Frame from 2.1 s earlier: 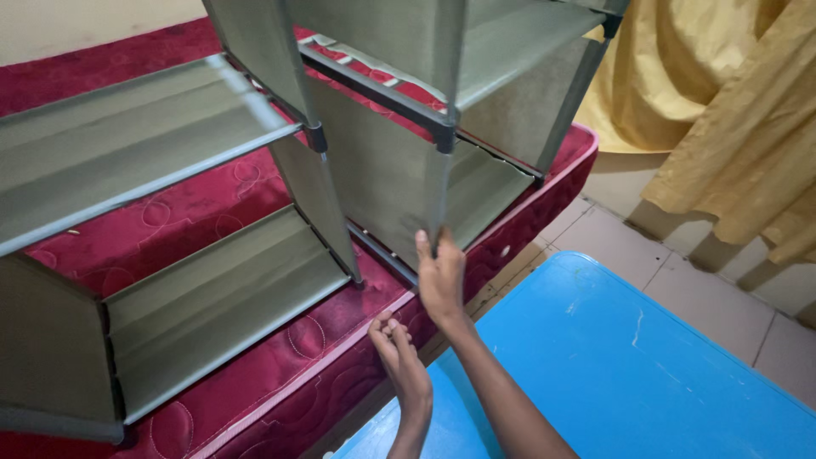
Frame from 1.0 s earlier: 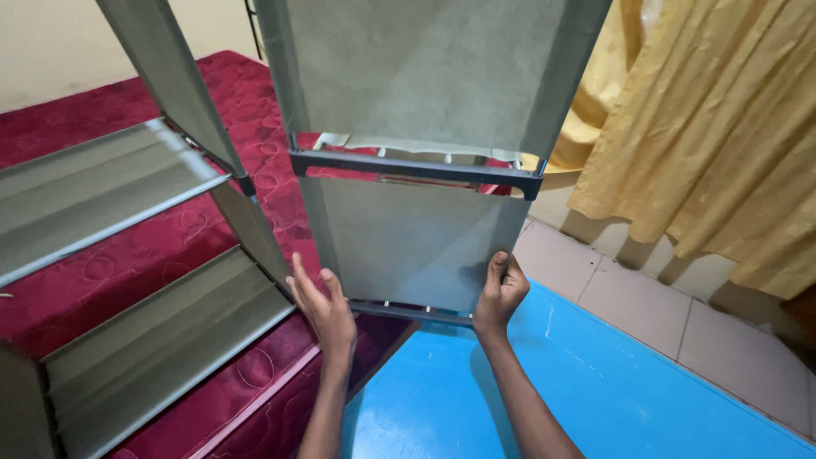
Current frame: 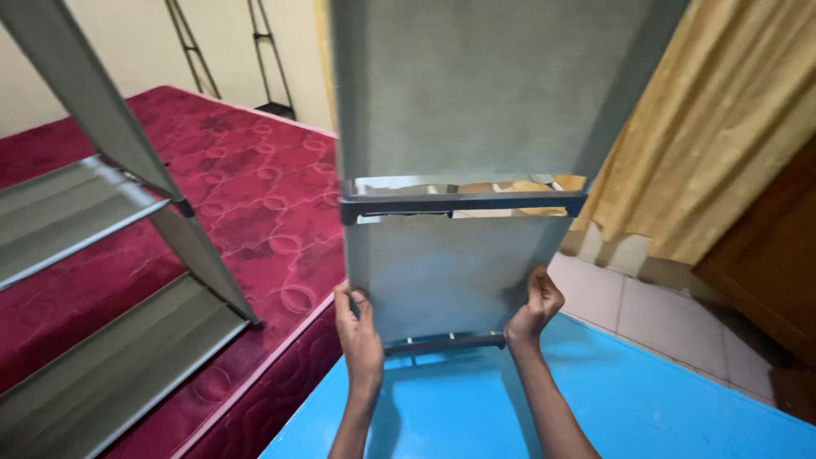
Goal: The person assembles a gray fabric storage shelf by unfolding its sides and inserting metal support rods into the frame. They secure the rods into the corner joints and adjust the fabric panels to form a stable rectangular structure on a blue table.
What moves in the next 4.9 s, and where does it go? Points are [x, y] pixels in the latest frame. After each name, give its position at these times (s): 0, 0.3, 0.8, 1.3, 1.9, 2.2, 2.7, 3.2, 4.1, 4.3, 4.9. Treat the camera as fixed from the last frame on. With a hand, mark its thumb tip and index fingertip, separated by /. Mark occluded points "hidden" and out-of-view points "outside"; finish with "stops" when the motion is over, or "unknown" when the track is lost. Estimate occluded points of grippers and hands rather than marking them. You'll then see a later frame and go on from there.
gray fabric storage shelf: [465, 166] [554, 180] [687, 259] [716, 277] [746, 305] [749, 303] [764, 315] outside outside outside outside
left hand: [358, 288]/[368, 286] [443, 322]/[449, 315] [577, 422]/[575, 409] [609, 456]/[602, 437] outside/[581, 437] [783, 404]/[718, 326] [708, 397]/[696, 377] [660, 403]/[662, 409] [698, 433]/[706, 419] outside outside
right hand: [536, 270]/[530, 295] [629, 300]/[617, 306] [789, 390]/[740, 367] [806, 396]/[753, 403] outside outside outside outside outside outside outside

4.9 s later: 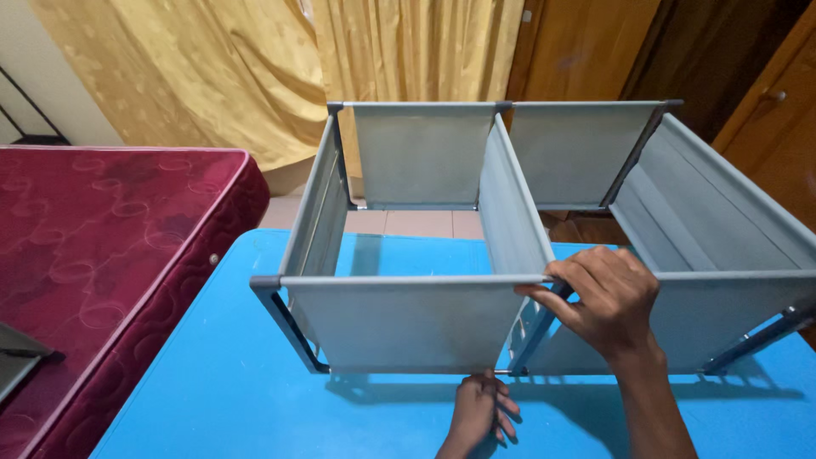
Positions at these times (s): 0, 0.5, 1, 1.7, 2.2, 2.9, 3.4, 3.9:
gray fabric storage shelf: [523, 229] [536, 256] [531, 263] [533, 271] [561, 278] [632, 290] [671, 305] [672, 299]
left hand: [488, 372]/[502, 392] [499, 381]/[507, 411] [431, 392]/[432, 406] [321, 341]/[321, 322] [394, 410]/[385, 384] outside outside outside
right hand: [521, 290]/[555, 280] [539, 305]/[569, 294] [537, 315]/[566, 304] [575, 339]/[602, 332] [672, 357]/[693, 341] outside outside outside

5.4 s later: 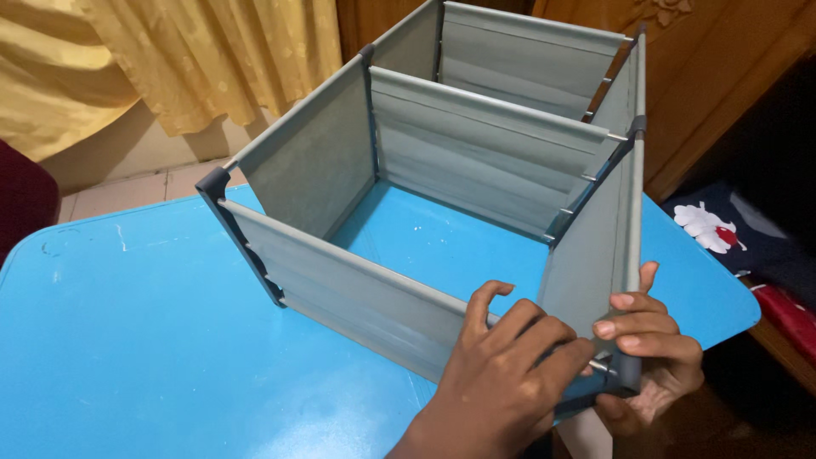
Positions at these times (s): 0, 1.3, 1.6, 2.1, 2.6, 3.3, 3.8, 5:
gray fabric storage shelf: [472, 166] [480, 166] [478, 165] [479, 165] [461, 165] [458, 159] [456, 160] [466, 170]
left hand: [584, 367]/[583, 352] [570, 375]/[578, 349] [555, 366]/[575, 346] [551, 361]/[578, 349] [584, 377]/[589, 366] [601, 380]/[595, 381] [601, 378]/[588, 382] [559, 359]/[572, 343]
right hand: [601, 388]/[631, 347] [597, 379]/[621, 336] [599, 378]/[623, 337] [603, 385]/[619, 341] [636, 366]/[642, 338] [688, 388]/[658, 341] [690, 384]/[647, 340] [649, 390]/[635, 337]

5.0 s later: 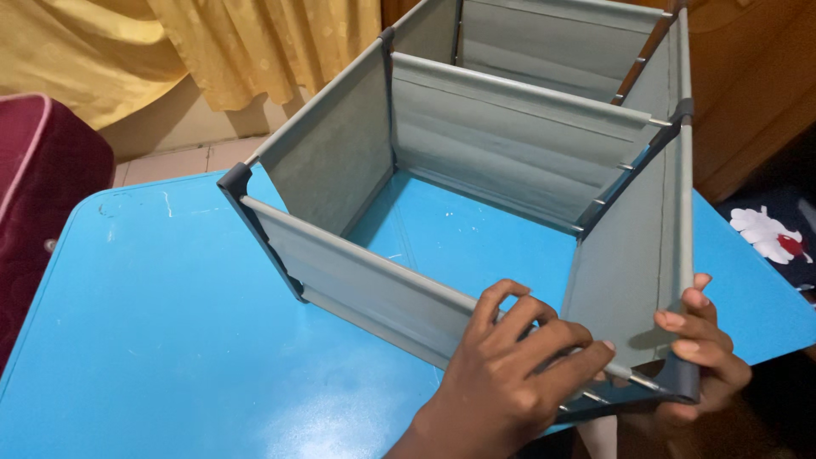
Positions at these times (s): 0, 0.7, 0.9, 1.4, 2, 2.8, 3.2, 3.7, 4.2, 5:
gray fabric storage shelf: [504, 156] [505, 152] [502, 155] [485, 153] [479, 159] [464, 145] [452, 146] [435, 149] [425, 155] [416, 153]
left hand: [591, 365]/[608, 348] [271, 245]/[241, 232] [243, 192]/[205, 160] [264, 203]/[261, 185] [295, 243]/[281, 219] [303, 260]/[300, 245] [303, 259]/[304, 244] [291, 246]/[294, 235] [291, 256]/[293, 248] [299, 269]/[297, 262]
right hand: [689, 406]/[677, 348] [605, 365]/[662, 329] [595, 353]/[661, 329] [645, 329]/[705, 289] [647, 329]/[692, 306] [281, 259]/[292, 238] [283, 253]/[295, 244] [293, 263]/[301, 242] [298, 266]/[303, 246] [315, 275]/[318, 257]

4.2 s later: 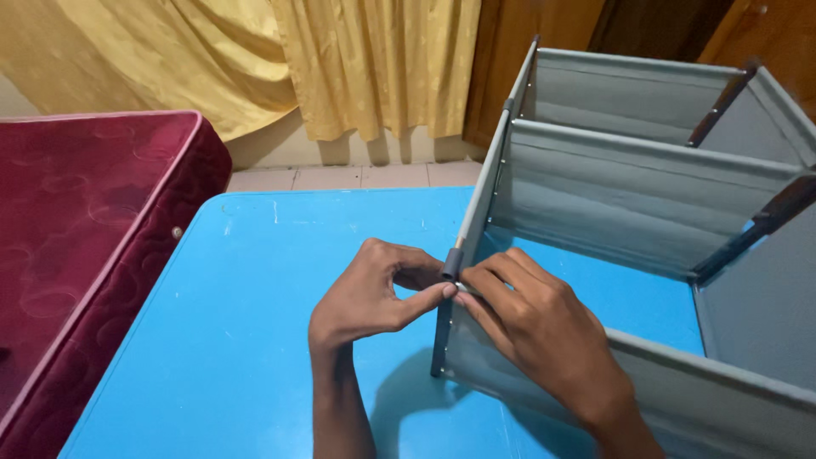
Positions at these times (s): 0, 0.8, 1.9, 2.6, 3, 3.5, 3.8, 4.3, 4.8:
left hand: [448, 289]/[443, 281] [456, 305]/[449, 297] [457, 299]/[470, 311] [452, 305]/[468, 319] [452, 309]/[469, 320] [452, 308]/[469, 321] [452, 308]/[469, 322] [454, 314]/[473, 326] [454, 315]/[471, 325]
right hand: [462, 301]/[469, 282] [477, 314]/[481, 296] [482, 321]/[484, 303] [492, 324]/[493, 303] [489, 325]/[494, 305] [492, 324]/[496, 303] [494, 322]/[497, 305] [497, 324]/[500, 308] [498, 325]/[502, 310]

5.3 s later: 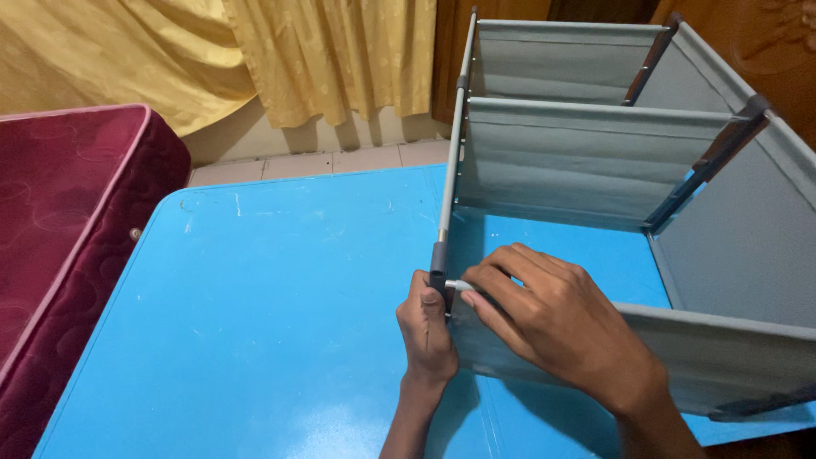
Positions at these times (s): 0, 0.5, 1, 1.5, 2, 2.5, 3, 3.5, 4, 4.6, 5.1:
gray fabric storage shelf: [579, 173] [578, 175] [580, 174] [581, 176] [584, 173] [587, 175] [585, 175] [586, 176] [596, 171] [647, 183] [665, 177]
left hand: [428, 292]/[447, 302] [436, 284]/[453, 268] [433, 279]/[460, 277] [437, 279]/[454, 262] [446, 280]/[438, 260] [444, 271]/[437, 230] [438, 271]/[436, 236] [438, 271]/[434, 237] [434, 288]/[398, 256] [773, 426]/[790, 401] outside
right hand: [471, 303]/[476, 284] [472, 305]/[474, 278] [456, 304]/[458, 278] [476, 309]/[475, 275] [477, 305]/[476, 280] [472, 304]/[470, 259] [440, 283]/[445, 235] [437, 280]/[442, 228] [536, 322]/[546, 264] outside outside

